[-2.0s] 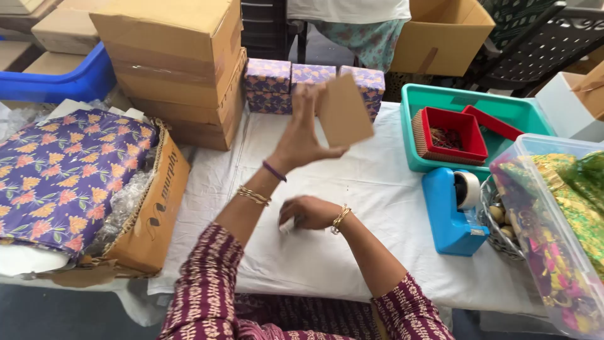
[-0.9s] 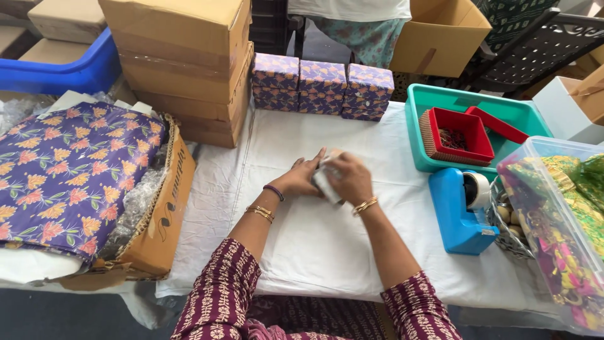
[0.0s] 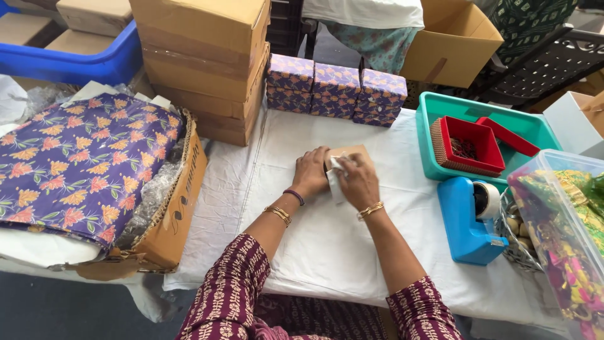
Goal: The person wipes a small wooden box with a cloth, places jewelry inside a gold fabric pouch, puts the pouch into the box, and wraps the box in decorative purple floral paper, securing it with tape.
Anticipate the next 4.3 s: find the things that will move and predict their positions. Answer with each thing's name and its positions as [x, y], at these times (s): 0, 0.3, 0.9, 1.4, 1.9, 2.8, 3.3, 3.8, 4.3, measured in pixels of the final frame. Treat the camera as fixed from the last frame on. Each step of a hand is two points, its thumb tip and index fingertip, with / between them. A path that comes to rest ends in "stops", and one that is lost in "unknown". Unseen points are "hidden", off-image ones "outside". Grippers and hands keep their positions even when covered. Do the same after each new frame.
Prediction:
small wooden box: [346, 159] [347, 166] [348, 163] [349, 168] [354, 171] [347, 173] [368, 165] [366, 164] [358, 167]
white wiping cloth: [337, 179] [361, 162] [365, 161] [372, 156] [376, 159] [370, 168] [351, 167] [348, 165] [381, 166]
left hand: [339, 175]/[329, 146] [355, 189]/[343, 150] [352, 180]/[345, 142] [348, 187]/[351, 160] [351, 185]/[356, 163] [349, 187]/[348, 169] [345, 186]/[343, 174] [346, 181]/[346, 169] [352, 183]/[348, 158]
right hand: [340, 169]/[342, 159] [363, 158]/[370, 148] [362, 162]/[361, 149] [364, 157]/[365, 151] [372, 154]/[374, 152] [355, 160]/[355, 158] [343, 167]/[347, 160] [332, 169]/[333, 162] [386, 153]/[376, 153]

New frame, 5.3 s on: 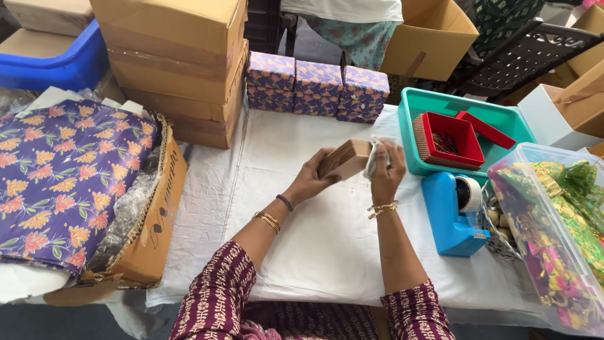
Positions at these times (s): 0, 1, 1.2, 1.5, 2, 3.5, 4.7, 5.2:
small wooden box: [344, 161] [336, 172] [345, 169] [343, 170] [360, 171] [347, 172] [336, 172] [333, 170]
white wiping cloth: [375, 157] [352, 164] [371, 155] [362, 157] [385, 159] [374, 155] [352, 159] [345, 154]
left hand: [342, 178]/[340, 153] [342, 181]/[342, 159] [345, 180]/[343, 159] [344, 179]/[343, 159] [357, 190]/[354, 161] [343, 200]/[335, 149] [339, 195]/[327, 157] [339, 193]/[324, 155]
right hand: [379, 147]/[376, 140] [352, 159]/[352, 152] [368, 153]/[365, 151] [352, 160]/[351, 152] [392, 152]/[380, 153] [370, 147]/[375, 145] [347, 163]/[352, 147] [340, 162]/[339, 150]

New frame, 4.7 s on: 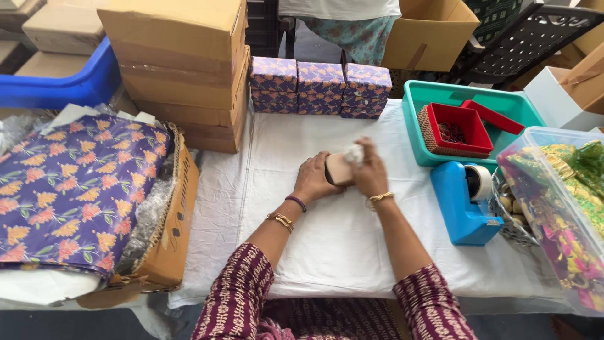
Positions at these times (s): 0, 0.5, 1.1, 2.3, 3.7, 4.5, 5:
small wooden box: [340, 169] [337, 167] [333, 154] [347, 159] [343, 164] [335, 167] [359, 160]
white wiping cloth: [355, 155] [347, 150] [349, 145] [373, 137] [361, 140] [344, 149] [384, 147]
left hand: [344, 191]/[329, 155] [344, 190]/[327, 153] [333, 175]/[326, 138] [345, 172]/[332, 133] [349, 174]/[350, 152] [343, 176]/[341, 161] [359, 179]/[360, 149]
right hand: [350, 159]/[354, 143] [342, 159]/[341, 147] [345, 150]/[350, 134] [368, 141]/[378, 135] [354, 145]/[361, 135] [340, 154]/[347, 141] [394, 138]/[383, 135]

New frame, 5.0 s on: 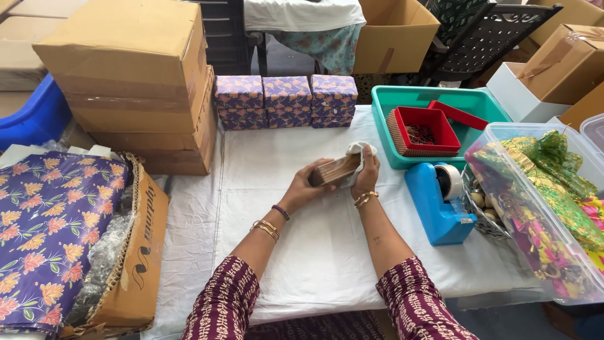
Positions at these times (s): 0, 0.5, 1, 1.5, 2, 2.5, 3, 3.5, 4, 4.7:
small wooden box: [335, 171] [335, 171] [333, 166] [351, 173] [352, 171] [336, 172] [329, 169] [338, 164] [322, 169] [320, 164]
white wiping cloth: [360, 155] [356, 151] [363, 150] [316, 165] [312, 166] [363, 148] [351, 149] [362, 145] [340, 151] [344, 146]
left hand: [336, 190]/[334, 160] [340, 182]/[333, 165] [340, 178]/[320, 155] [327, 184]/[322, 173] [322, 182]/[319, 179] [337, 188]/[328, 170] [336, 181]/[329, 164] [341, 179]/[331, 155] [335, 180]/[326, 166] [328, 173]/[312, 155]
right hand: [368, 146]/[357, 143] [360, 152]/[352, 150] [365, 147]/[356, 147] [313, 172]/[327, 164] [308, 172]/[319, 168] [364, 146]/[358, 144] [355, 151]/[351, 150] [372, 151]/[366, 147] [346, 153]/[341, 150] [340, 154]/[339, 145]

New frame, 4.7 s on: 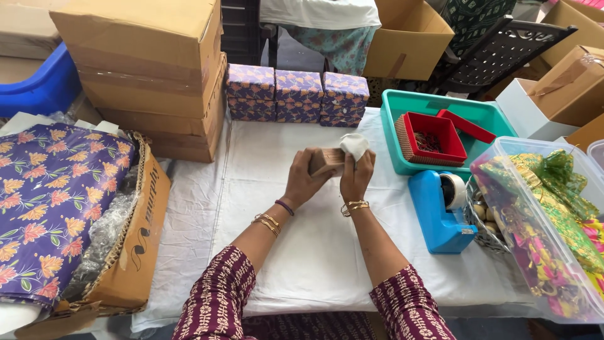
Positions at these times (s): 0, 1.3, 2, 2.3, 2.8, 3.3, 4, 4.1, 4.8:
small wooden box: [327, 161] [321, 167] [326, 163] [321, 181] [326, 175] [330, 173] [324, 166] [324, 168] [334, 157]
white wiping cloth: [354, 145] [331, 151] [352, 147] [331, 156] [343, 154] [384, 159] [397, 178] stops
left hand: [334, 171]/[320, 153] [331, 174]/[323, 160] [330, 175]/[322, 151] [321, 164]/[318, 158] [322, 201]/[318, 145] [325, 192]/[322, 149] [323, 185]/[314, 154] [322, 189]/[313, 158] [310, 149]/[305, 140]
right hand: [348, 153]/[348, 145] [329, 159]/[338, 151] [341, 157]/[349, 145] [336, 160]/[336, 150] [339, 163]/[338, 158] [382, 157]/[382, 159] [332, 188]/[338, 150] [331, 189]/[337, 151] [310, 173]/[336, 144]

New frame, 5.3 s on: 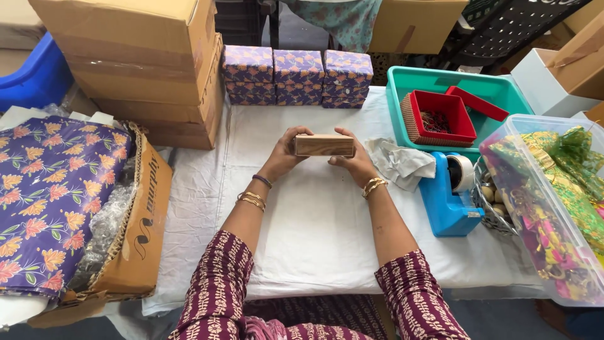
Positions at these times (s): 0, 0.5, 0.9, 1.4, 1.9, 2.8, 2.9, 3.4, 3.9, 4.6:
small wooden box: [324, 145] [331, 141] [328, 150] [326, 151] [326, 149] [326, 150] [327, 147] [315, 136] [317, 149] [318, 138]
left hand: [313, 156]/[313, 134] [327, 153]/[306, 118] [320, 166]/[321, 138] [321, 155]/[311, 140] [323, 155]/[309, 132] [315, 147]/[304, 135] [315, 146]/[304, 133] [316, 148]/[307, 121] [324, 149]/[316, 129] [295, 134]/[307, 124]
right hand: [330, 161]/[336, 129] [311, 160]/[334, 132] [339, 149]/[345, 125] [330, 164]/[348, 125] [330, 159]/[350, 128] [332, 158]/[347, 125] [332, 156]/[347, 124] [321, 157]/[329, 128] [319, 166]/[319, 143] [347, 132]/[346, 127]

